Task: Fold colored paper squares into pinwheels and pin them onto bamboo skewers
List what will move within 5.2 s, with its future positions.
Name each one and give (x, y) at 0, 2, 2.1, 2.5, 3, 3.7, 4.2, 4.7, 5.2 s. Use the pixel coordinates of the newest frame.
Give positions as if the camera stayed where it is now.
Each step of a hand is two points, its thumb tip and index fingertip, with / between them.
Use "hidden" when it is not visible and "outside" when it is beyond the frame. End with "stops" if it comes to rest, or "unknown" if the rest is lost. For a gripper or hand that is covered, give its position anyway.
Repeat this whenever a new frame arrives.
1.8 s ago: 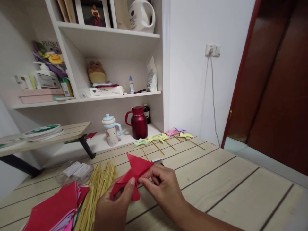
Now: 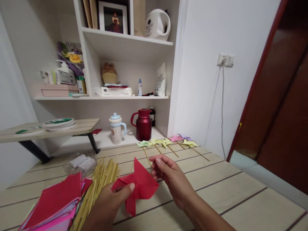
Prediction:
red paper pinwheel: hidden (147, 171) (144, 176) (143, 177) (142, 178) (141, 177) (140, 179) (130, 176) (123, 174)
right hand: (157, 158)/(151, 161) (150, 170)/(146, 169) (146, 177)/(142, 176) (145, 176)/(142, 176) (144, 179)/(143, 178) (143, 178)/(141, 174) (142, 181)/(141, 176) (150, 165)/(147, 170) (142, 185)/(136, 180)

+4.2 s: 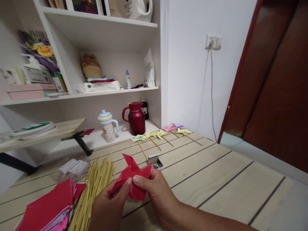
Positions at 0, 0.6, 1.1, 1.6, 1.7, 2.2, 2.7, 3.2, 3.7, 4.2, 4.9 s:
red paper pinwheel: (132, 177) (122, 175) (114, 175) (118, 177) (120, 177) (122, 176) (127, 176) (128, 177) (126, 175) (112, 174) (122, 170)
left hand: (132, 177)/(129, 180) (122, 174)/(121, 175) (119, 188)/(117, 177) (118, 175)/(120, 181) (122, 176)/(124, 182) (126, 179)/(126, 180) (128, 178)/(125, 179) (128, 177)/(128, 178) (132, 188)/(129, 182) (112, 174)/(111, 177) (120, 171)/(120, 172)
right hand: (133, 180)/(133, 174) (142, 161)/(140, 166) (135, 183)/(128, 179) (134, 184)/(128, 183) (135, 183)/(129, 183) (134, 178)/(131, 181) (133, 179)/(135, 186) (133, 179)/(136, 186) (134, 181)/(135, 182) (154, 155)/(147, 151) (149, 157)/(143, 166)

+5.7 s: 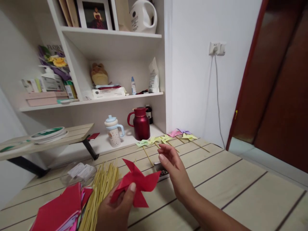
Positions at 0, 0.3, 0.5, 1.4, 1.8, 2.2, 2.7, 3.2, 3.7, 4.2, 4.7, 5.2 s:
red paper pinwheel: (137, 183) (125, 184) (126, 183) (142, 184) (142, 186) (144, 187) (144, 187) (146, 177) (144, 183) stops
left hand: (134, 184)/(132, 186) (126, 194)/(124, 190) (127, 201)/(126, 193) (143, 185)/(140, 187) (142, 184)/(139, 185) (142, 187)/(140, 190) (143, 187)/(142, 189) (147, 185)/(140, 179) (146, 186)/(142, 186) (145, 187)/(142, 189) (142, 187)/(140, 189) (143, 186)/(141, 192)
right hand: (162, 154)/(160, 147) (157, 157)/(153, 149) (147, 174)/(152, 153) (145, 186)/(145, 157) (142, 198)/(141, 183) (143, 189)/(147, 187) (145, 185)/(150, 189) (148, 172)/(151, 179) (147, 179)/(151, 185) (146, 181)/(154, 187) (145, 185)/(155, 188) (144, 186)/(154, 188)

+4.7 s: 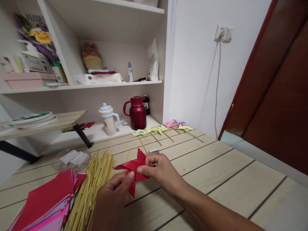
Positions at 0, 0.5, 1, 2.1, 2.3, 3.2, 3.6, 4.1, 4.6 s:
red paper pinwheel: (135, 169) (134, 170) (134, 171) (135, 173) (134, 173) (125, 170) stops
left hand: (134, 172)/(132, 174) (135, 171)/(133, 177) (136, 171)/(133, 178) (136, 173)/(137, 180) (135, 172)/(133, 178) (126, 173)/(126, 180) (127, 175)/(128, 181) (127, 175)/(129, 178) (128, 173)/(128, 176)
right hand: (137, 170)/(147, 173) (136, 171)/(146, 173) (136, 172)/(141, 174) (135, 174)/(139, 174) (135, 174)/(141, 175) (140, 162)/(142, 164) (132, 176)/(137, 173) (136, 169)/(138, 173) (135, 174)/(139, 177)

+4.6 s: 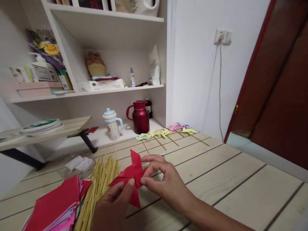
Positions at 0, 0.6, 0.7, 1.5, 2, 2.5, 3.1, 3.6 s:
red paper pinwheel: (134, 176) (136, 175) (136, 175) (134, 176) (138, 178) (141, 179) (142, 172) (142, 175)
left hand: (135, 180)/(135, 183) (138, 188)/(136, 184) (138, 189)/(135, 184) (135, 178)/(137, 185) (140, 182)/(138, 189) (140, 184)/(138, 186) (141, 179)/(135, 174) (142, 179)/(137, 181)
right hand: (142, 180)/(146, 184) (144, 181)/(148, 184) (144, 181)/(148, 184) (141, 181)/(144, 175) (141, 184)/(143, 177) (144, 181)/(143, 178) (145, 173)/(143, 169) (144, 175)/(143, 173)

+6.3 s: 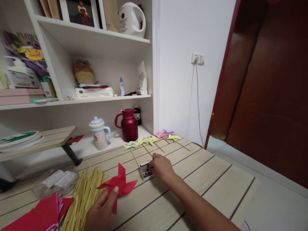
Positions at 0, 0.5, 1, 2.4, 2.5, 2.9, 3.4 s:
left hand: (116, 190)/(118, 190) (114, 194)/(119, 191) (114, 209)/(117, 192) (116, 216)/(118, 192) unknown

